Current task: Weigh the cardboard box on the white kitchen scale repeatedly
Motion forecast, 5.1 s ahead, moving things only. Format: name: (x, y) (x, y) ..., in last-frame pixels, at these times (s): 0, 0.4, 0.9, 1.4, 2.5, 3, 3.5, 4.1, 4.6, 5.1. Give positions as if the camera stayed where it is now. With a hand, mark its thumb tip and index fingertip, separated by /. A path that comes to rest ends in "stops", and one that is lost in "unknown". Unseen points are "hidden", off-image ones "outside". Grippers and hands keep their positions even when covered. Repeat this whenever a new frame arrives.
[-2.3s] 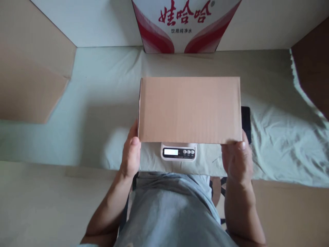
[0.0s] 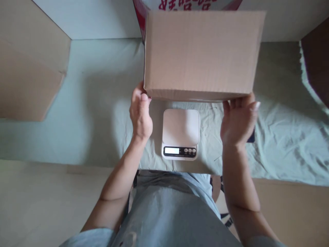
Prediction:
brown cardboard box: (203, 55) (189, 76) (188, 78) (189, 79) (190, 120) (190, 119) (190, 120) (205, 86) (191, 77) (187, 82)
left hand: (143, 96)/(146, 84) (147, 97)/(152, 91) (148, 107)/(148, 104) (142, 98)/(147, 87) (132, 135)/(151, 121) (144, 131)/(143, 120) (148, 136)/(150, 128) (133, 119)/(142, 100) (142, 98)/(151, 88) (143, 103)/(149, 95)
right hand: (257, 102)/(238, 82) (230, 102)/(219, 89) (230, 109)/(218, 101) (231, 104)/(224, 92) unknown

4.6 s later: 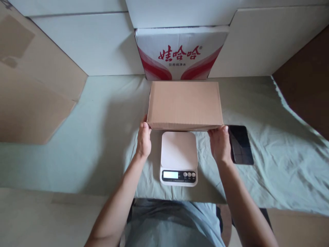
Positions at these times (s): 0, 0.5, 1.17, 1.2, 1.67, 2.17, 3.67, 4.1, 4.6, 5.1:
brown cardboard box: (185, 106) (182, 109) (181, 108) (182, 109) (191, 116) (186, 140) (190, 100) (181, 106) stops
left hand: (143, 124)/(151, 114) (143, 128)/(149, 119) (143, 125)/(148, 116) (142, 123)/(149, 114) (133, 147)/(138, 125) (139, 166)/(144, 145) (135, 139)/(140, 120) (145, 125)/(148, 115) (143, 132)/(145, 123) (144, 123)/(150, 118)
right hand: (228, 126)/(210, 115) (223, 130)/(213, 119) (218, 129)/(210, 119) (217, 128)/(208, 117) (262, 163)/(233, 136) (242, 181)/(226, 156) (252, 144)/(229, 120) (220, 127)/(209, 114) (219, 134)/(211, 124) (220, 128)/(209, 118)

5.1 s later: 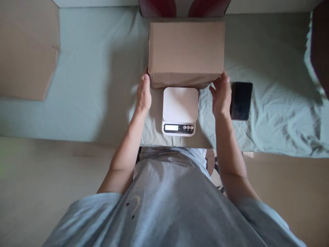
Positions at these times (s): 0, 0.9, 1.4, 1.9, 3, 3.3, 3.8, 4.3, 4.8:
brown cardboard box: (186, 54) (189, 83) (189, 82) (188, 83) (187, 53) (188, 55) (201, 27) (193, 80) (191, 83)
left hand: (144, 74)/(151, 71) (144, 110)/(147, 96) (137, 111)/(145, 105) (139, 113)/(145, 103) (149, 82)/(152, 75) (145, 83)/(149, 75) (141, 66)/(150, 58) (142, 108)/(147, 97) (138, 108)/(145, 95)
right hand: (227, 78)/(218, 69) (233, 118)/(222, 101) (234, 117)/(219, 106) (234, 117)/(229, 98) (230, 80)/(220, 69) (231, 79)/(220, 72) (256, 63)/(241, 51) (244, 116)/(233, 95) (250, 115)/(235, 98)

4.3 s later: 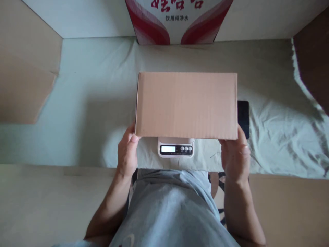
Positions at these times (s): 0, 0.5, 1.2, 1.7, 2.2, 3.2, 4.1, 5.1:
brown cardboard box: (187, 105) (186, 107) (187, 107) (196, 57) (182, 76) (183, 71) (186, 107) (186, 108)
left hand: (134, 135)/(140, 121) (128, 136)/(137, 120) (128, 138)/(138, 124) (135, 94)/(141, 80) (138, 99)/(146, 91) (138, 93)/(148, 85) (132, 139)/(140, 122) (125, 135)/(133, 119)
right hand: (246, 147)/(230, 120) (252, 143)/(233, 122) (245, 144)/(227, 124) (261, 100)/(230, 84) (226, 100)/(208, 92) (229, 90)/(212, 81) (239, 149)/(226, 126) (247, 145)/(230, 123)

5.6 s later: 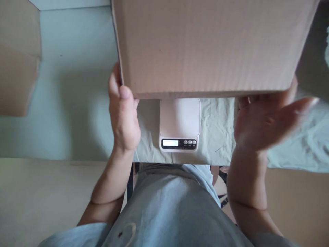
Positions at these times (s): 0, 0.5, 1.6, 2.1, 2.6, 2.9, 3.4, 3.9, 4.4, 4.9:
brown cardboard box: (211, 41) (189, 53) (196, 40) (194, 90) (191, 95) (191, 95) (191, 95) (207, 40) (188, 58) (187, 60)
left hand: (120, 85)/(127, 61) (141, 78)/(140, 67) (132, 88)/(140, 73) (128, 141)/(139, 115) (121, 140)/(122, 114) (103, 133)/(107, 110) (111, 138)/(120, 113) (113, 92)/(119, 62) (136, 85)/(141, 72) (132, 92)/(138, 82)
right hand: (310, 98)/(281, 61) (242, 83)/(230, 66) (261, 87)/(241, 66) (278, 153)/(249, 118) (278, 146)/(256, 115) (283, 143)/(258, 114) (274, 144)/(251, 117) (312, 98)/(273, 64) (242, 85)/(228, 70) (244, 90)/(230, 79)

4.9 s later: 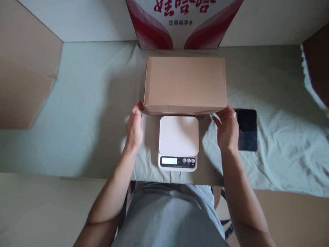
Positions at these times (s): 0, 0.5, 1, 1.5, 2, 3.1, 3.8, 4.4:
brown cardboard box: (185, 85) (198, 73) (187, 116) (186, 119) (185, 119) (185, 85) (186, 74) (191, 116)
left hand: (134, 113)/(140, 103) (127, 117)/(139, 103) (128, 159)/(129, 138) (122, 154)/(129, 136) (124, 158)/(137, 143) (140, 110)/(146, 99) (137, 102)/(147, 91) (130, 157)/(137, 135)
right hand: (236, 114)/(223, 104) (269, 125)/(242, 104) (252, 177)/(235, 146) (251, 161)/(230, 139) (259, 167)/(236, 143) (232, 116)/(217, 101) (237, 107)/(217, 93) (259, 180)/(234, 147)

